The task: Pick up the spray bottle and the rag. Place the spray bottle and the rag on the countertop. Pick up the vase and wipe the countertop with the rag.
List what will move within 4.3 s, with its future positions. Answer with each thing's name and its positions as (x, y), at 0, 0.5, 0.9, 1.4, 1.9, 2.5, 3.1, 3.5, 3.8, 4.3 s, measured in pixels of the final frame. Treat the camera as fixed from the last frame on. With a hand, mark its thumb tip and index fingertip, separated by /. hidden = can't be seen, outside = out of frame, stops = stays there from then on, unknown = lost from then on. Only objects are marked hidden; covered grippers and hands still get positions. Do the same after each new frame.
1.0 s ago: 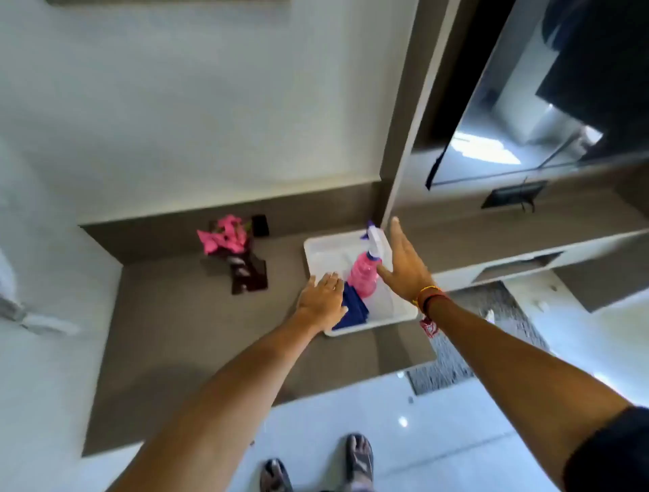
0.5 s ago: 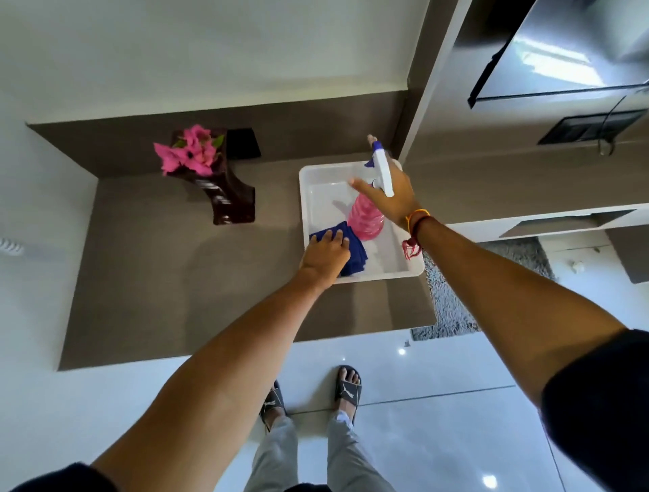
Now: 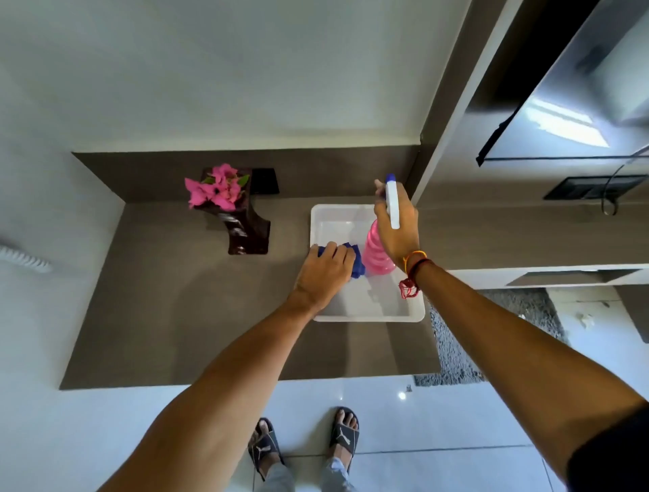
pink spray bottle: (382, 239) (282, 289) (263, 334) (295, 281) (372, 245) (379, 254) stops
blue rag: (346, 260) (233, 281) (197, 292) (227, 280) (271, 275) (259, 275) (201, 273) (198, 213) (223, 218) (225, 252)
left hand: (336, 278)/(337, 263) (208, 307)/(209, 288) (168, 304)/(175, 282) (198, 293)/(205, 274) (237, 292)/(244, 267) (237, 282)/(241, 261) (199, 271)/(201, 278) (210, 230)/(192, 220) (243, 241)/(211, 220) (228, 254)/(214, 239)
right hand: (378, 203)/(377, 190) (258, 231)/(258, 233) (223, 281)/(228, 288) (269, 223)/(269, 227) (352, 208)/(372, 194) (301, 286)/(316, 287) (232, 206)/(242, 162) (229, 212)/(249, 178) (233, 212)/(251, 180) (230, 213)/(246, 186)

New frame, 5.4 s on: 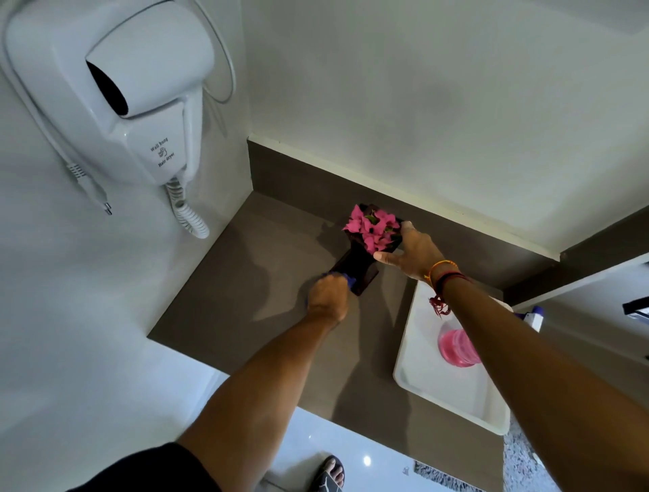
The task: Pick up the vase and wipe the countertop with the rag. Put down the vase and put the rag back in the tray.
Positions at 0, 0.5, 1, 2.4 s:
blue rag: (342, 282) (329, 294) (356, 274) (438, 357)
left hand: (340, 285)/(337, 282) (349, 304)/(346, 286) (359, 292)/(350, 267) (429, 370)/(438, 355)
right hand: (375, 257)/(395, 234) (375, 256)/(395, 233) (375, 256)/(394, 234) (462, 377)/(451, 374)

